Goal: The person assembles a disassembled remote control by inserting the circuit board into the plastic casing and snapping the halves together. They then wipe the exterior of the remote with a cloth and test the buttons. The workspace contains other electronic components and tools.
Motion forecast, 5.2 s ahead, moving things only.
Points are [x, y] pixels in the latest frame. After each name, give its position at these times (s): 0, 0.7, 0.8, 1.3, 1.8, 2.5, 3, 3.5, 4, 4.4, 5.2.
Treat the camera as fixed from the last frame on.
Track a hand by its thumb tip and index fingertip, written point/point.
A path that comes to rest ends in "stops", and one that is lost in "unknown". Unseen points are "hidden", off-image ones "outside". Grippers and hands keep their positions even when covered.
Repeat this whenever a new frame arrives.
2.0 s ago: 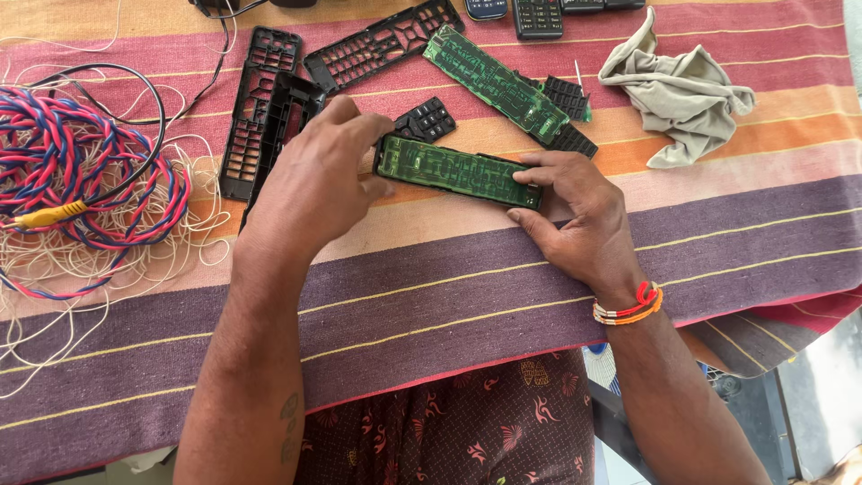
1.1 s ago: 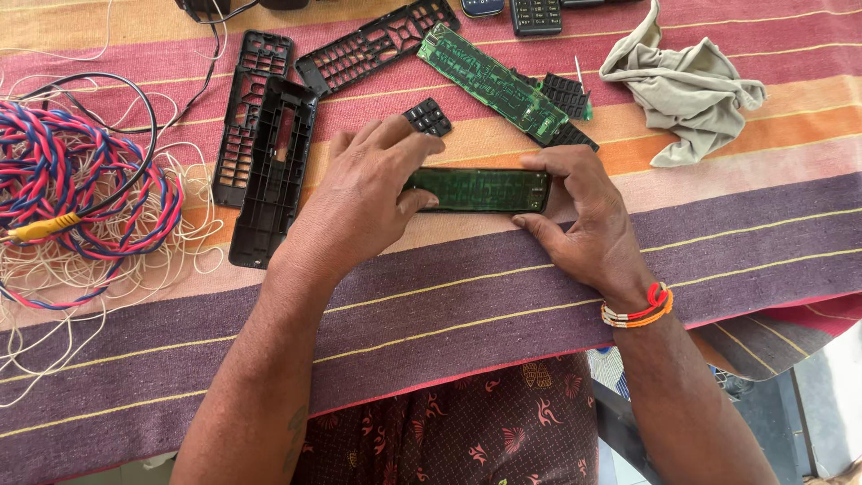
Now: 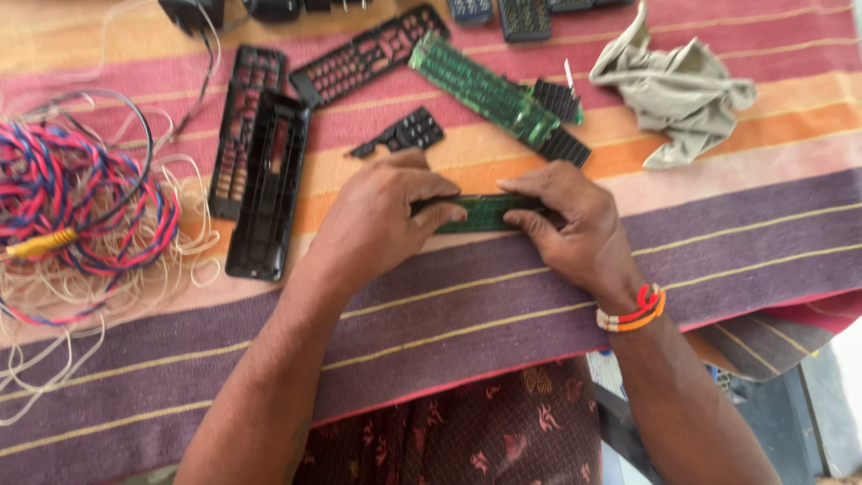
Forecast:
green circuit board in black remote casing: [478, 213] [471, 193] [474, 196] [453, 189] stops
bare green circuit board with brown back: [485, 92] [485, 92] [485, 92] [485, 92] [482, 81] [471, 107] [457, 92] [457, 92] [453, 67] [467, 63] [467, 63]
black rubber keypad with coloured buttons: [548, 132] [548, 132] [548, 132] [548, 132] [548, 132] [548, 132] [522, 90] [503, 110] [498, 104] [495, 103] [470, 140]
left hand: [461, 215]/[453, 194] [457, 193]/[439, 166] [451, 189]/[432, 163] [372, 126]/[369, 114] [387, 138]/[381, 125] [390, 143]/[384, 131] [440, 178]/[425, 143] [432, 164]/[421, 145] [447, 213]/[424, 155] [434, 166]/[417, 126] [391, 132]/[425, 124]
right hand: [507, 217]/[506, 183] [533, 187]/[541, 157] [535, 183]/[537, 152] [577, 50]/[578, 43] [527, 127]/[543, 86] [517, 110]/[515, 100] [523, 120]/[543, 97] [512, 136]/[534, 121] [496, 127]/[516, 116] [508, 133]/[527, 119] [504, 142]/[494, 109]

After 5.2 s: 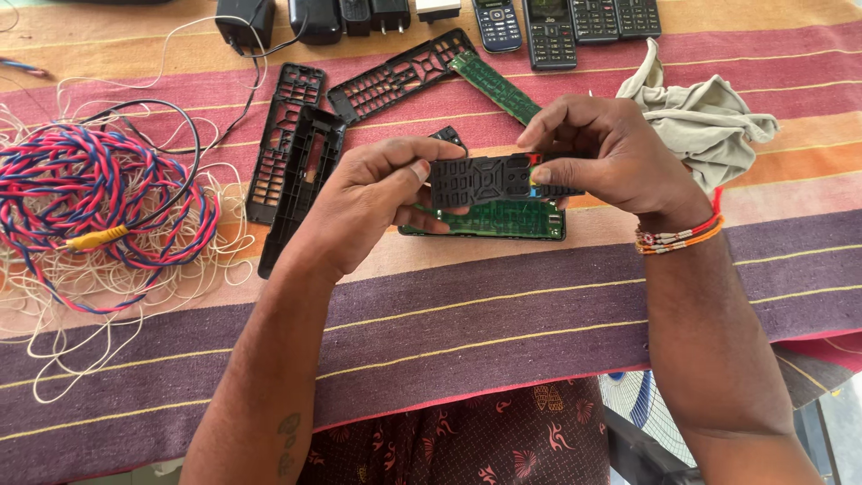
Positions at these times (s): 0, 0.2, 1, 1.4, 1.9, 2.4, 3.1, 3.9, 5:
black rubber keypad with coloured buttons: [504, 178] [497, 175] [477, 158] [488, 191] [499, 176] [531, 156] [530, 163] stops
black remote faceplate with button holes: [280, 141] [280, 141] [280, 141] [280, 141] [280, 141] [284, 116] [277, 134] [268, 114] [414, 172]
left hand: [425, 163]/[458, 156] [430, 174]/[449, 147] [403, 163]/[417, 136] [408, 198]/[419, 187] [421, 187]/[432, 166] [290, 107]/[293, 93] [238, 129]/[235, 121] [234, 119]/[229, 117] [427, 173]/[444, 170]
right hand: [537, 176]/[529, 143] [541, 188]/[518, 133] [545, 175]/[526, 135] [558, 185]/[547, 176] [566, 169]/[555, 157] [604, 130]/[582, 121] stops

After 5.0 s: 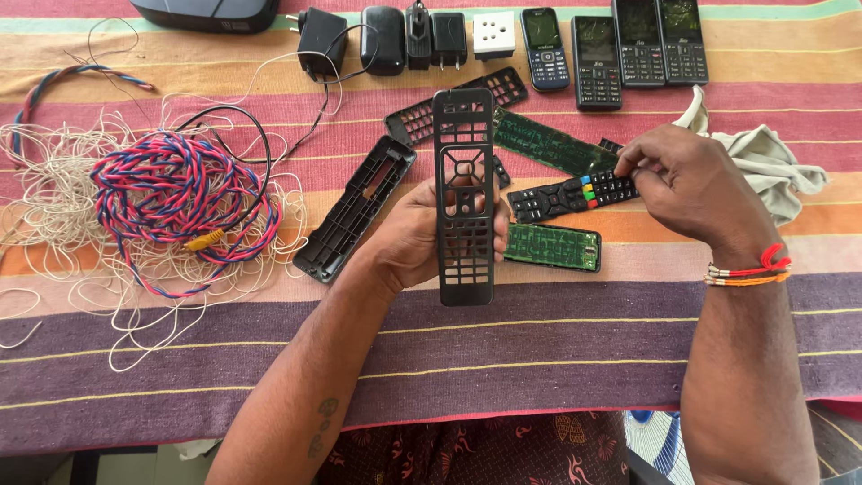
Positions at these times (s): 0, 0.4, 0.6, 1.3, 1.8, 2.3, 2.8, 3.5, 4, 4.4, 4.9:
black remote faceplate with button holes: [465, 197] [458, 194] [457, 194] [458, 196] [447, 172] [447, 163] [451, 159] [463, 170] [456, 173] [453, 171] [478, 160]
left hand: [479, 196]/[494, 195] [469, 191]/[484, 190] [470, 192]/[485, 190] [474, 192]/[489, 194] [458, 165]/[447, 122] [436, 159]/[429, 118] [437, 158]/[431, 124] [422, 139]/[424, 115] [406, 132]/[398, 116] [409, 132]/[399, 116] [425, 138]/[425, 146]
right hand: [645, 167]/[624, 165] [638, 169]/[617, 165] [639, 169]/[618, 165] [639, 175]/[619, 168] [514, 212]/[515, 186] [477, 260]/[480, 202] [492, 233]/[490, 194] [529, 194]/[523, 164] [527, 223]/[527, 198] [534, 207]/[529, 193] [557, 175]/[562, 163]

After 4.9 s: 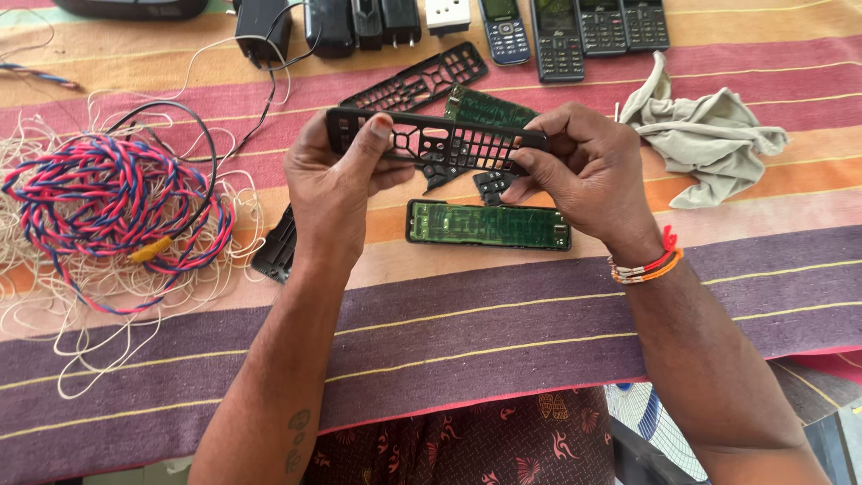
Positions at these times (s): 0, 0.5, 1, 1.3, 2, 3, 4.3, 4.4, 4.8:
black rubber keypad with coloured buttons: [496, 185] [496, 185] [523, 175] [536, 170] [540, 173] [542, 136] [526, 159] [527, 160] [521, 169]
black remote faceplate with button holes: [438, 141] [443, 144] [375, 123] [373, 124] [423, 156] [448, 165] [511, 209] [510, 205] [514, 211]
left hand: [377, 122]/[378, 130] [389, 127]/[389, 132] [353, 118]/[378, 88] [327, 113]/[391, 90] [393, 131]/[433, 111] [441, 169]/[449, 115] [488, 203]/[469, 141] [488, 203]/[470, 140] [490, 208]/[477, 154]
right hand: [522, 152]/[527, 139] [530, 150]/[530, 138] [488, 194]/[489, 170] [559, 164]/[549, 144] [535, 193]/[551, 157] [548, 141]/[570, 120] [517, 158]/[510, 140] [516, 163]/[510, 142] [496, 176]/[497, 153]

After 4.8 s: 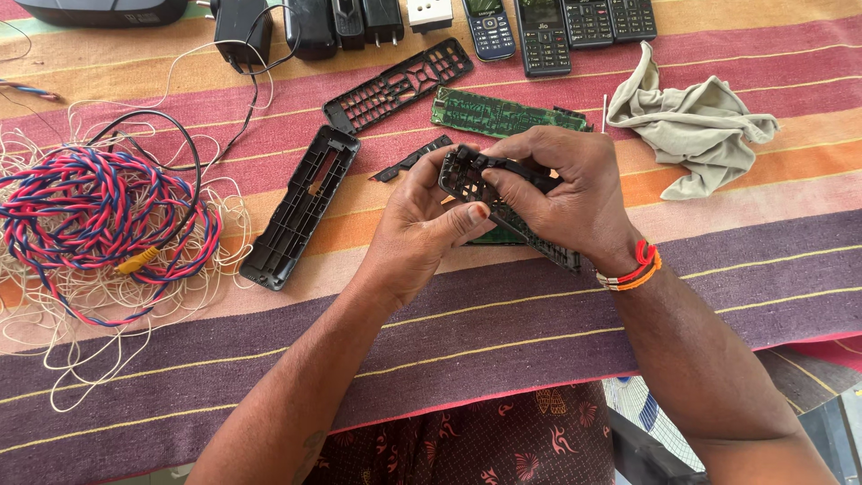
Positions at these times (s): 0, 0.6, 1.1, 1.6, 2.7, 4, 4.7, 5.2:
black rubber keypad with coloured buttons: [515, 170] [514, 172] [513, 173] [515, 189] [526, 217] [510, 206] stops
black remote faceplate with button holes: [509, 213] [509, 216] [512, 218] [515, 220] [530, 219] [513, 208] stops
left hand: [485, 211]/[471, 155] [488, 209]/[465, 155] [488, 208]/[465, 157] [491, 212]/[469, 160] [447, 172]/[455, 175] [429, 166]/[442, 175] stops
right hand: [490, 178]/[490, 155] [500, 175]/[488, 151] [497, 171]/[487, 153] [492, 189]/[473, 171] [507, 204]/[483, 182] [497, 199]/[491, 185] [492, 196]/[489, 182] [490, 197]/[484, 183]

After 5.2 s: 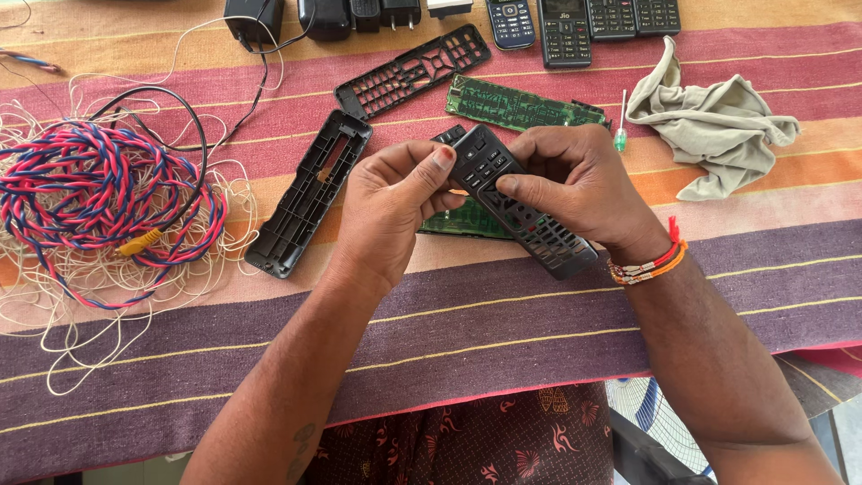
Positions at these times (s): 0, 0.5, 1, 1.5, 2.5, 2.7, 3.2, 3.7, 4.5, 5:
black rubber keypad with coloured buttons: [520, 199] [538, 207] [530, 218] [530, 214] [522, 200] [523, 202] [520, 187] [517, 179] [519, 137] [503, 145]
black remote faceplate with button holes: [523, 202] [542, 209] [533, 221] [533, 217] [525, 202] [526, 204] [522, 189] [520, 181] [523, 137] [505, 145]
left hand: [439, 152]/[455, 162] [462, 188]/[468, 161] [468, 209]/[476, 194] [460, 194]/[472, 185] [459, 182]/[469, 168] [462, 181]/[475, 163] [455, 181]/[480, 163] [454, 177]/[479, 158] [462, 174]/[460, 114] [441, 176]/[445, 128]
right hand: [504, 189]/[499, 175] [522, 208]/[516, 189] [517, 220]/[508, 201] [526, 230]/[512, 199] [527, 209]/[510, 180] [528, 213]/[510, 181] [523, 202]/[508, 173] [526, 196]/[506, 164] [511, 171]/[480, 148] [494, 186]/[460, 158]

